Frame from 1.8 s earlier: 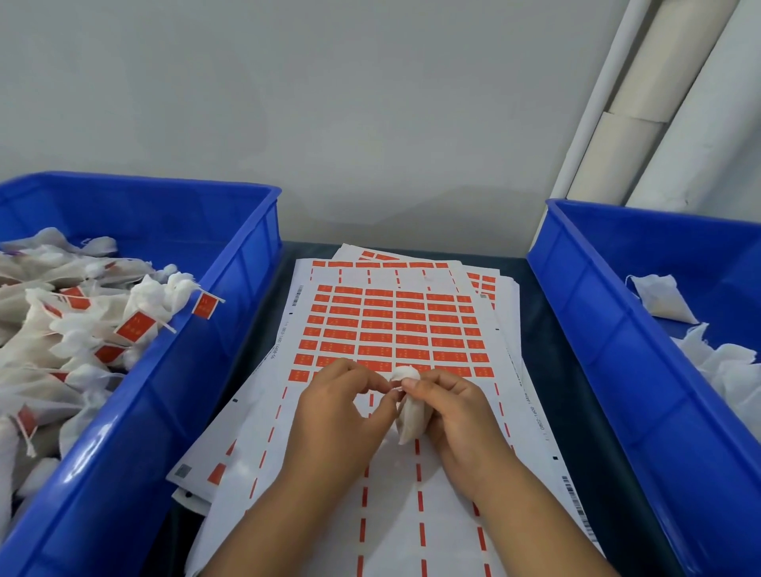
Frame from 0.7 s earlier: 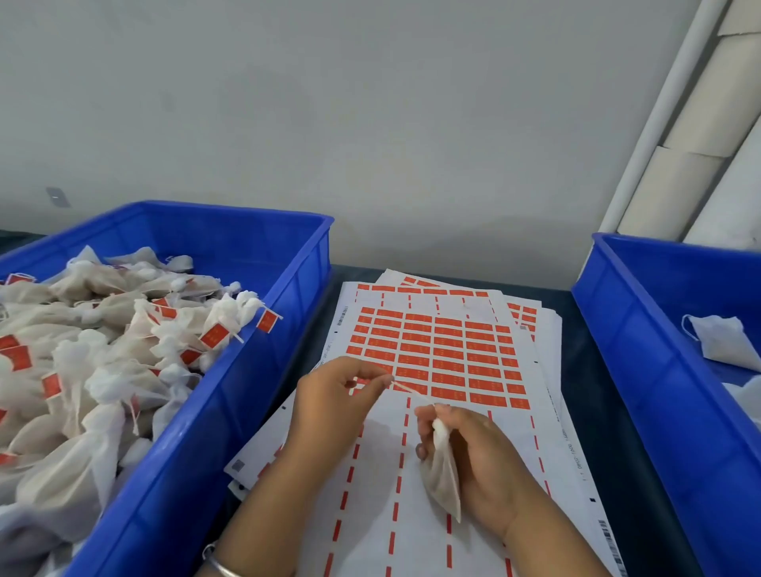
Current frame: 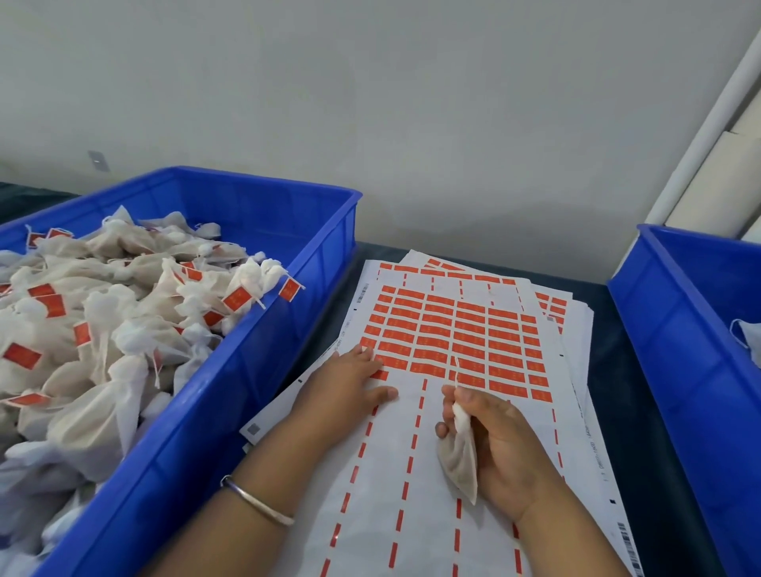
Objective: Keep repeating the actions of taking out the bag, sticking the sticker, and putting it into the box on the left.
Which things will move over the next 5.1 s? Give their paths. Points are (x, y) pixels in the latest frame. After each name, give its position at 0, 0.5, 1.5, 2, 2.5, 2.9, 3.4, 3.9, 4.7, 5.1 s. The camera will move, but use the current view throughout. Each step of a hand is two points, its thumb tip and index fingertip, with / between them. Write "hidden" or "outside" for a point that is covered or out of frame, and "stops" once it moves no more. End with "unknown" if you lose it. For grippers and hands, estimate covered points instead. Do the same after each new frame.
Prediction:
white drawstring tea bag: (459, 456) (456, 456) (445, 434) (403, 463) (418, 465) (420, 465) (422, 467) (424, 463) (424, 472) (424, 473)
red label sticker: (376, 374) (376, 373) (358, 326) (438, 384) (436, 375) (447, 385) (455, 394) (465, 401) (457, 401) (447, 399)
left hand: (398, 385)/(381, 348) (391, 371)/(380, 357) (340, 312)/(354, 322) (427, 359)/(444, 384) (429, 361)/(448, 375) (437, 368)/(456, 378) (445, 380)/(464, 394) (458, 380)/(467, 397) (466, 406)/(463, 410) (465, 403)/(460, 412)
right hand: (452, 393)/(431, 382) (448, 392)/(429, 389) (461, 390)/(439, 377) (455, 383)/(447, 365) (466, 381)/(461, 356) (470, 378)/(466, 377) (472, 370)/(470, 363) (474, 368)/(472, 358) (468, 369)/(467, 359) (443, 387)/(452, 362)

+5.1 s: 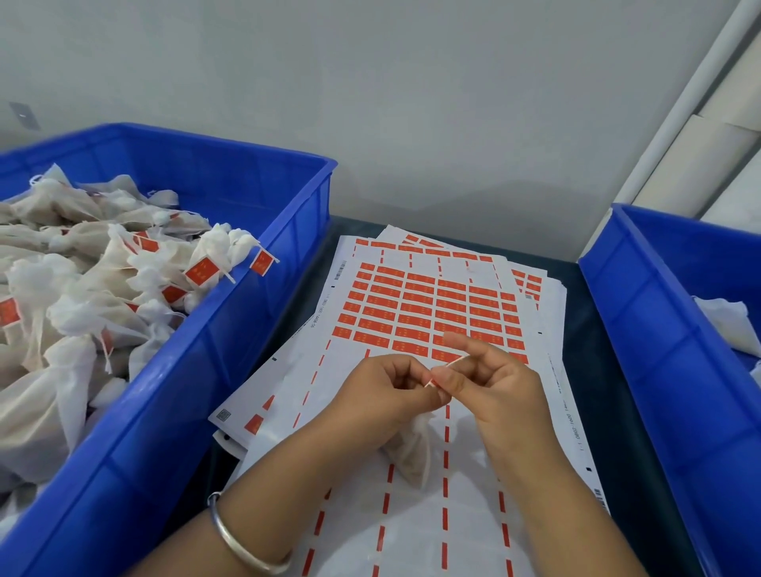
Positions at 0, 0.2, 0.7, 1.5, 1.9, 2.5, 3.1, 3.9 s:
white drawstring tea bag: (410, 452) (413, 448) (409, 420) outside hidden hidden hidden hidden
red label sticker: (436, 377) (440, 376) (429, 348) (24, 238) hidden hidden hidden hidden
white drawstring tea bag: hidden hidden hidden hidden hidden outside outside (444, 346)
left hand: (451, 380)/(446, 390) (443, 372)/(443, 388) (425, 340)/(427, 347) (22, 225)/(22, 272) (89, 332)/(79, 314) (453, 418)/(459, 392) (454, 390)/(444, 355) (418, 328)/(388, 296)
right hand: (429, 365)/(439, 339) (444, 367)/(446, 336) (476, 340)/(458, 330) (402, 384)/(394, 376) (414, 445)/(408, 405) outside outside (456, 308)/(444, 314)

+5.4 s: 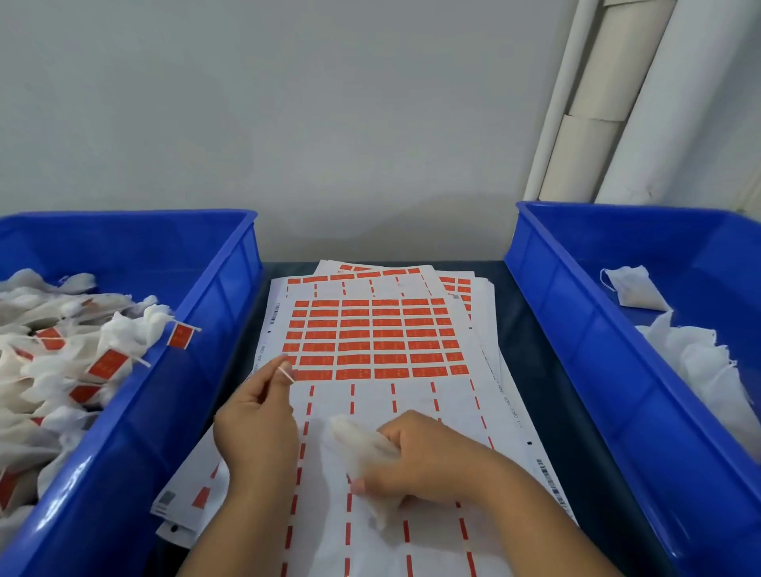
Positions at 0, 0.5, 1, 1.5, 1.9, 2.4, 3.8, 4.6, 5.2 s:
white drawstring tea bag: (369, 462) (428, 383) (395, 428) (390, 442) (382, 439) (389, 424) (393, 415) (396, 421) (399, 421)
left hand: (282, 362)/(285, 355) (371, 410)/(381, 396) (372, 390)/(379, 391) (373, 393)/(379, 400) (363, 401)/(375, 407) (370, 390)/(377, 391) (368, 388)/(375, 402) (387, 401)/(382, 398) (355, 393)/(351, 395)
right hand: (342, 473)/(374, 477) (405, 372)/(396, 365) (371, 443)/(363, 403) (354, 442)/(360, 440) (353, 451)/(363, 444) (367, 393)/(363, 408) (371, 386)/(375, 389) (380, 379)/(363, 388) (377, 383)/(372, 389)

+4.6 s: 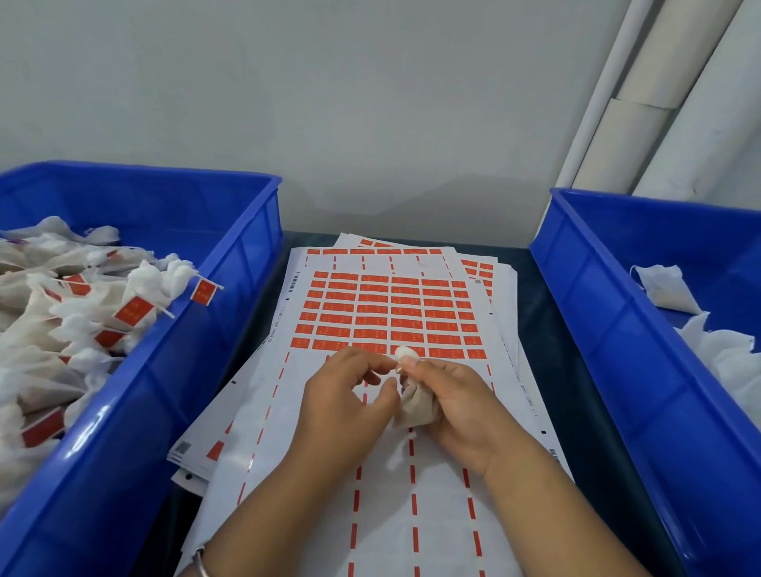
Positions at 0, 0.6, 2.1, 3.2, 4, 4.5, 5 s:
white drawstring tea bag: (413, 395) (415, 396) (465, 433) (544, 406) (542, 434) (537, 440) (534, 440)
red label sticker: (476, 353) (476, 353) (476, 353) (476, 353) (483, 377) stops
sheet of red stickers: (386, 377) (386, 377) (386, 377) (370, 399) (375, 401) stops
left hand: (404, 376)/(400, 371) (371, 365)/(368, 366) (401, 340)/(399, 322) (488, 389)/(480, 360) (485, 384)/(480, 361) (486, 382)/(478, 358) (482, 372)/(477, 360)
right hand: (398, 353)/(381, 360) (395, 357)/(389, 363) (444, 362)/(427, 359) (546, 344)/(538, 351) (497, 374)/(496, 379) (489, 373)/(486, 379) (487, 373)/(483, 378)

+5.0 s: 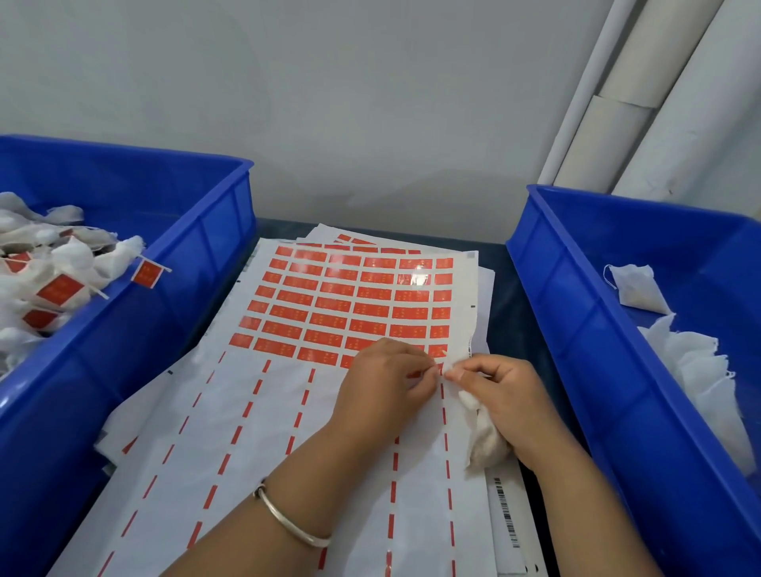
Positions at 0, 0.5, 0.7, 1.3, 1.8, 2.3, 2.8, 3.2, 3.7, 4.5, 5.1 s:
white drawstring tea bag: (484, 434) (490, 418) (496, 410) (412, 416) (418, 421) (407, 419) (407, 420) (408, 415) (402, 417) (274, 392) outside
red label sticker: (433, 370) (379, 332) (387, 331) (412, 341) (443, 353) (447, 356) (458, 365) (458, 371) (446, 364) (328, 243) outside
left hand: (439, 364)/(437, 353) (359, 318)/(375, 330) (368, 318)/(382, 328) (393, 329)/(403, 326) (426, 334)/(442, 347) (425, 333)/(439, 347) (454, 354)/(459, 350) (468, 373)/(458, 358) (467, 369)/(452, 356) (309, 210)/(312, 232) outside
right hand: (443, 366)/(437, 370) (475, 336)/(470, 340) (513, 326)/(503, 335) (434, 349)/(424, 355) (456, 341)/(453, 344) (456, 344)/(455, 345) (459, 342)/(453, 345) (460, 344)/(455, 343) (445, 345)/(450, 336) (460, 344)/(439, 344) (411, 373)/(412, 363)

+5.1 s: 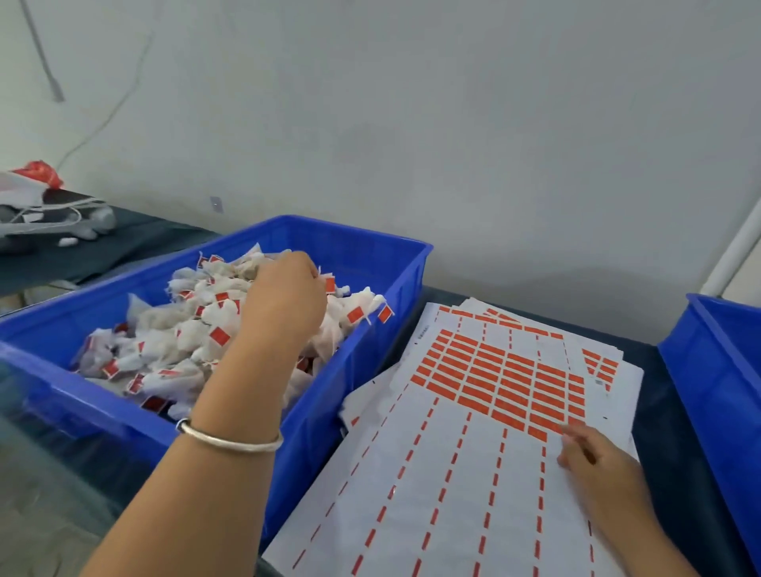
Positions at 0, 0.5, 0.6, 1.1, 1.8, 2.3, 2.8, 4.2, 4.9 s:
white drawstring tea bag: hidden hidden hidden outside outside (684, 357) (531, 409) (544, 454) (592, 435)
left hand: (311, 276)/(310, 275) (475, 323)/(470, 303) (523, 399)/(528, 374) (550, 483)/(537, 433) (552, 479)/(536, 433) (544, 442)/(548, 430) (532, 418)/(529, 398) (494, 379)/(502, 387) (529, 438)/(533, 442)
right hand: (555, 435)/(555, 429) (669, 413)/(656, 430) outside outside outside (716, 318)/(721, 321) (549, 383)/(560, 362) (505, 441)/(510, 432) (585, 407)/(568, 400)

